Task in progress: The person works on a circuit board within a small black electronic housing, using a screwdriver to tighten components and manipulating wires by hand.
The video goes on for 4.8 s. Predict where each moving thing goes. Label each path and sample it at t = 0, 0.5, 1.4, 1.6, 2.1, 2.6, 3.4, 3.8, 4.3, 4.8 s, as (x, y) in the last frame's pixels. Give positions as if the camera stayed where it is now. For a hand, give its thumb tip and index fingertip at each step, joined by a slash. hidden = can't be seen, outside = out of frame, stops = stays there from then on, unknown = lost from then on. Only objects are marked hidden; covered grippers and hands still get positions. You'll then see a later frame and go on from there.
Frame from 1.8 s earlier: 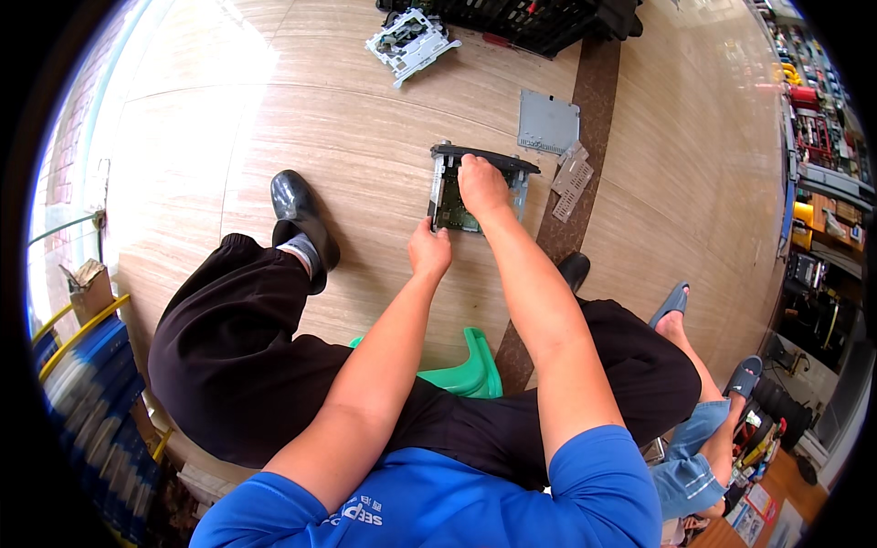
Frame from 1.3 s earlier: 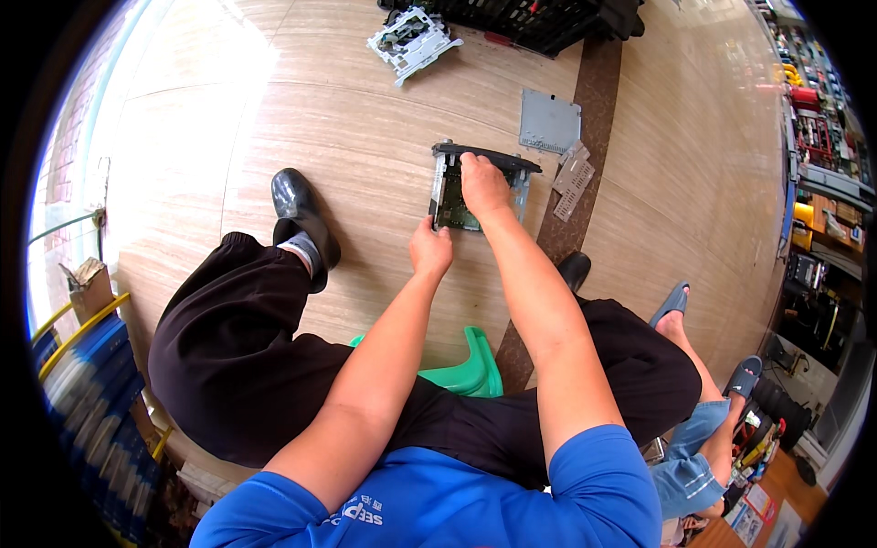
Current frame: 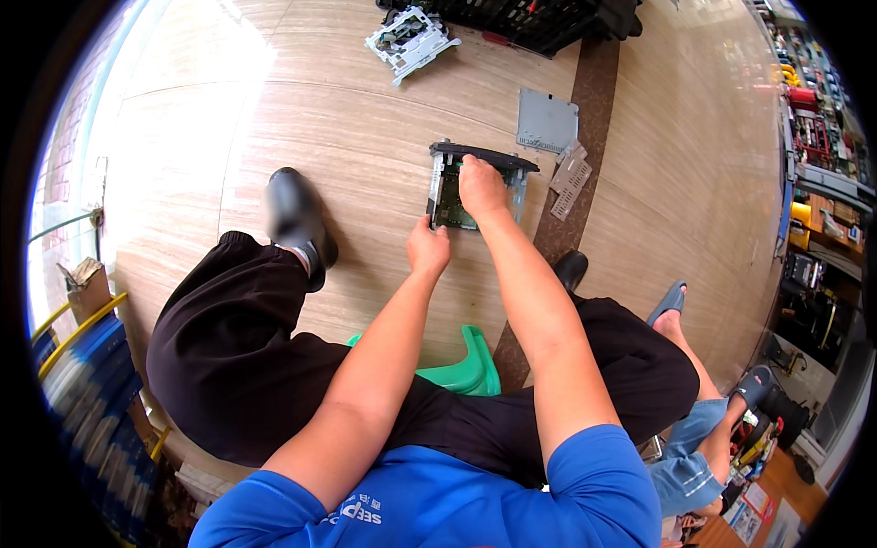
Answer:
left hand: (443, 227)/(428, 216) (448, 227)/(436, 216) (470, 182)/(453, 167) stops

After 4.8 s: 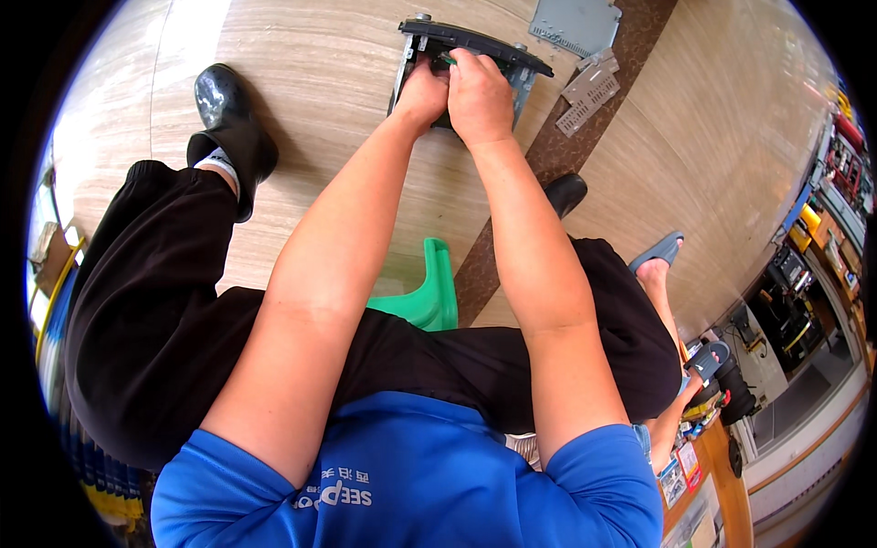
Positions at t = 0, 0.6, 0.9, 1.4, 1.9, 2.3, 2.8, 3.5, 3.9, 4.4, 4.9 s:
small green-handled screwdriver: (447, 60) (447, 57) (439, 62) (439, 56) (438, 53) (439, 49) (444, 40) stops
left hand: (458, 72)/(440, 51) (458, 73)/(438, 52) (455, 70)/(430, 51) (465, 67)/(438, 50) (463, 63)/(441, 52) (460, 63)/(446, 51) (453, 157)/(457, 155) (321, 48)/outside (361, 17)/outside (363, 5)/outside (346, 1)/outside
right hand: (453, 69)/(454, 55) (453, 65)/(453, 50) (448, 68)/(442, 57) (448, 63)/(445, 53) (437, 60)/(451, 61) (437, 54)/(444, 44) (440, 38)/(445, 37) (442, 28)/(449, 24) (441, 26)/(445, 23) (444, 22)/(445, 16) (436, 31)/(439, 26)

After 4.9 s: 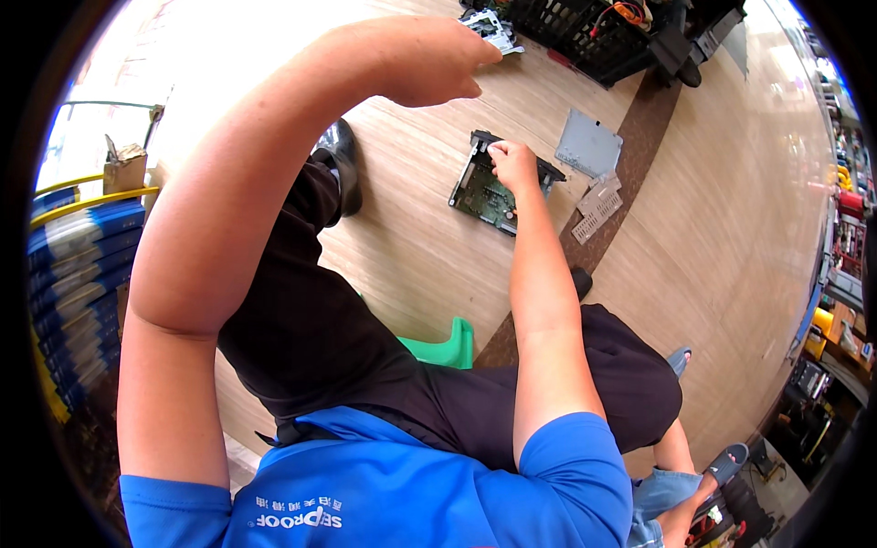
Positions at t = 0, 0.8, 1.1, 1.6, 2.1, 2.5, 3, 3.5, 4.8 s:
left hand: (467, 84)/(487, 56) (471, 86)/(483, 61) (464, 87)/(479, 62) (465, 87)/(490, 56) (461, 94)/(483, 64) (459, 96)/(471, 71) (458, 94)/(472, 71) (464, 90)/(485, 64) (461, 87)/(479, 57)

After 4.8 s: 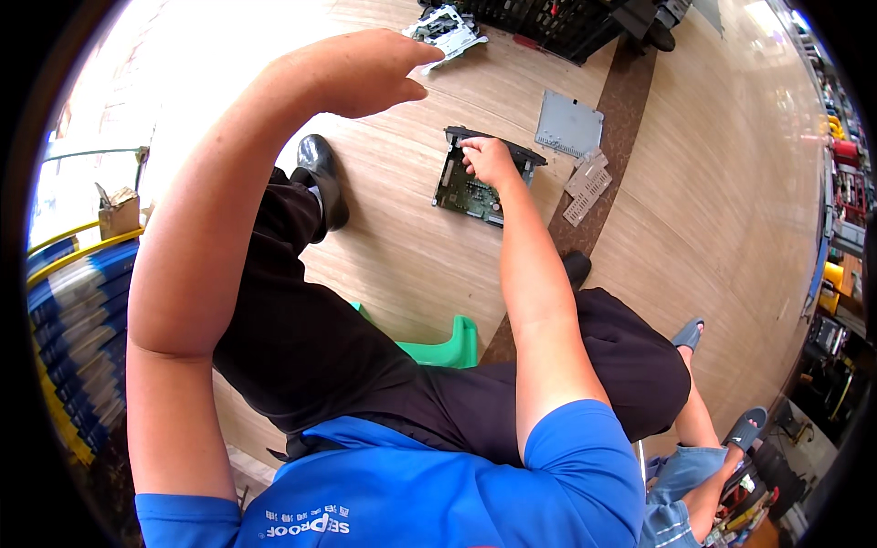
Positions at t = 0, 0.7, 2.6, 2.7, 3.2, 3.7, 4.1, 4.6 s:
small green-handled screwdriver: (465, 149) (473, 146) (468, 145) (470, 146) (468, 145) (467, 146) (476, 152) (522, 122)
left hand: (418, 84)/(435, 51) (424, 85)/(444, 51) (422, 91)/(441, 60) (421, 95)/(438, 65) (420, 94)/(445, 61) (421, 94)/(443, 59) (425, 90)/(447, 56) (404, 30)/outside
right hand: (465, 147)/(462, 144) (471, 144)/(470, 139) (467, 143)/(465, 142) (468, 143)/(468, 142) (464, 142)/(472, 144) (463, 141)/(473, 145) (470, 150)/(478, 144) (534, 119)/(535, 114)

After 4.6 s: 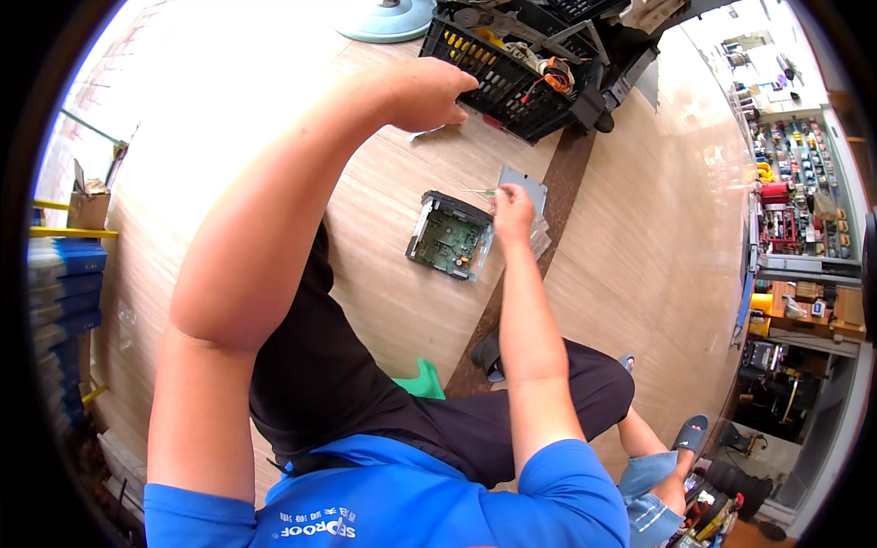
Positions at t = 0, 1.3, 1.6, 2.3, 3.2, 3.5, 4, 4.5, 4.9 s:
small green-handled screwdriver: (488, 192) (587, 197) (559, 168) (555, 146) (564, 152) (570, 174) (564, 208) (529, 218) (520, 229)
left hand: (457, 118)/(470, 89) (484, 157)/(501, 125) (477, 163)/(493, 134) (456, 179)/(468, 150) (460, 180)/(473, 152) (457, 179)/(466, 153) (451, 180)/(464, 157) (441, 169)/(456, 146) (445, 174)/(461, 150)
right hand: (498, 190)/(499, 186) (593, 172)/(590, 168) (578, 127)/(581, 129) (574, 113)/(583, 110) (589, 115)/(592, 122) (593, 135)/(590, 145) (563, 185)/(562, 194) (530, 210)/(529, 209) (521, 219)/(521, 220)

